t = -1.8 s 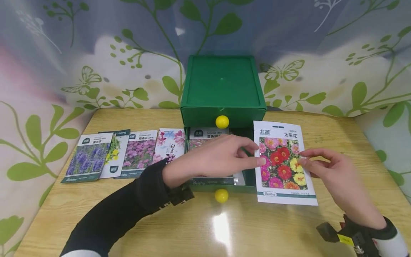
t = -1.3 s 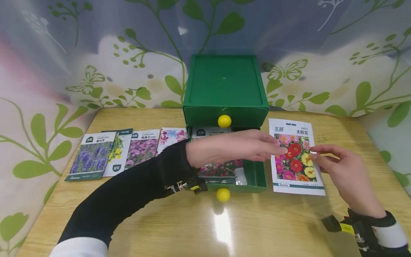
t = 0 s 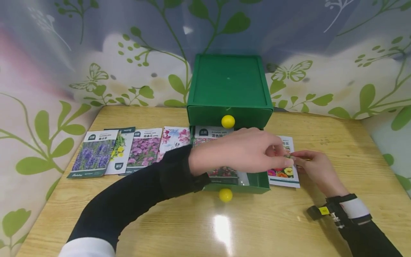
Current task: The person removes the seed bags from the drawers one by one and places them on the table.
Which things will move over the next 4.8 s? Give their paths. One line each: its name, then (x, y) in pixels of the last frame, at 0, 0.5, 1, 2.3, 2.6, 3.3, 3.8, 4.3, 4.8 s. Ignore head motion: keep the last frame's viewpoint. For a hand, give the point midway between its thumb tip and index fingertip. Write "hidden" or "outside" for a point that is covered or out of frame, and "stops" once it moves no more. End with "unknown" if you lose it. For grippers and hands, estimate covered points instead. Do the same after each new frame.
white seed packet with red, pink and yellow moss roses: (283, 163) (278, 158) (279, 153) stops
seed packet with small pink pyrethrum flowers: (220, 171) (220, 171) (220, 171) (222, 156) (221, 156) (223, 155) (226, 155) (230, 155) (234, 157)
left hand: (281, 162) (251, 150) (218, 147) (210, 158) (207, 157) (212, 153) (213, 148) (215, 142) (218, 144)
right hand: (288, 154) (288, 152) (281, 145) (238, 155) (237, 158) (236, 152) (240, 149) (245, 144) (249, 147)

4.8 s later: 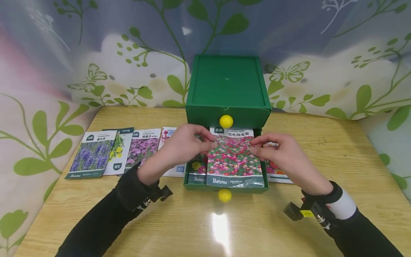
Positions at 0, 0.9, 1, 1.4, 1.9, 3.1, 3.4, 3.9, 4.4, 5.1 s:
seed packet with small pink pyrethrum flowers: (233, 156) (274, 168) (280, 165) (296, 161) (310, 156) (308, 161) stops
seed packet with multicolored zinnias: (198, 166) (198, 166) (198, 166) (198, 166) (198, 166) (198, 166) (198, 166) (198, 166) (220, 153) (220, 156)
left hand: (216, 144) (251, 161) (256, 161) (269, 163) (268, 166) (247, 157) (232, 148) (216, 146) (218, 168) (211, 155)
right hand: (248, 147) (287, 156) (293, 155) (307, 152) (321, 148) (317, 152) (312, 148) (281, 143) (242, 150) (233, 162)

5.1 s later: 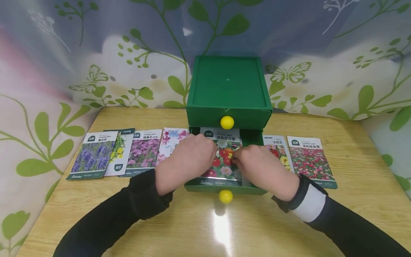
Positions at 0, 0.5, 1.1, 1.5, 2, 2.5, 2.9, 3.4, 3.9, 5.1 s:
seed packet with multicolored zinnias: (221, 157) (223, 157) (223, 156) (223, 157) (233, 162) (252, 174) (276, 176) (300, 164) (329, 159) (343, 164)
left hand: (212, 156) (210, 158) (211, 153) (212, 150) (215, 151) (230, 163) (251, 169) (274, 165) (277, 169) (275, 176)
right hand: (233, 163) (239, 157) (236, 152) (237, 149) (244, 153) (264, 161) (286, 160) (312, 149) (341, 145) (357, 153)

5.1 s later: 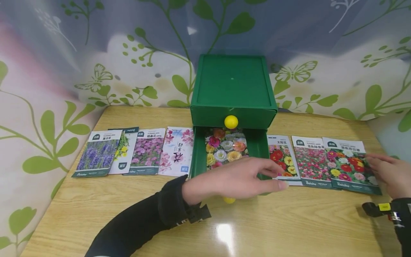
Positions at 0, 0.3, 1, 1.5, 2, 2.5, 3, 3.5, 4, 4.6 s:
seed packet with rose-like lisianthus flowers: (227, 151) (227, 151) (227, 151) (227, 151) (229, 158) (228, 157) (228, 157) (228, 156) (229, 154) (239, 162)
left hand: (280, 176) (280, 177) (248, 149) (220, 146) (213, 153) (215, 160) (217, 153) (215, 146) stops
right hand: (363, 154) (364, 154) (308, 143) (261, 150) (248, 152) (243, 158) (239, 156) (240, 145) (243, 143) (251, 152)

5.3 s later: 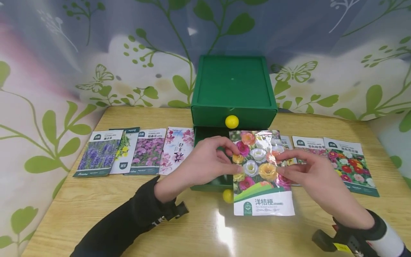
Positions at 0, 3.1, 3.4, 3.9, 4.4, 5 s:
seed packet with rose-like lisianthus flowers: (260, 172) (370, 166) (374, 164) stops
left hand: (238, 160) (244, 145) (230, 129) (210, 106) (211, 103) (208, 101)
right hand: (273, 160) (383, 153) (355, 144) (300, 158) (259, 185) (228, 200)

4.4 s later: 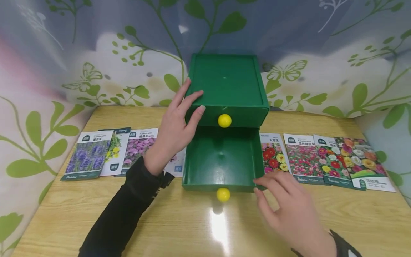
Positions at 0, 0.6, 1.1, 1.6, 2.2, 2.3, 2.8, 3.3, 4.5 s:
green plastic drawer with yellow knob: (223, 168) (223, 167) (223, 167) (224, 163) (223, 155) (224, 153) (223, 149) (224, 144) (223, 134)
right hand: (252, 183) (222, 200) (222, 196) (217, 192) (218, 177) (218, 175) (218, 168) (218, 160) (217, 143)

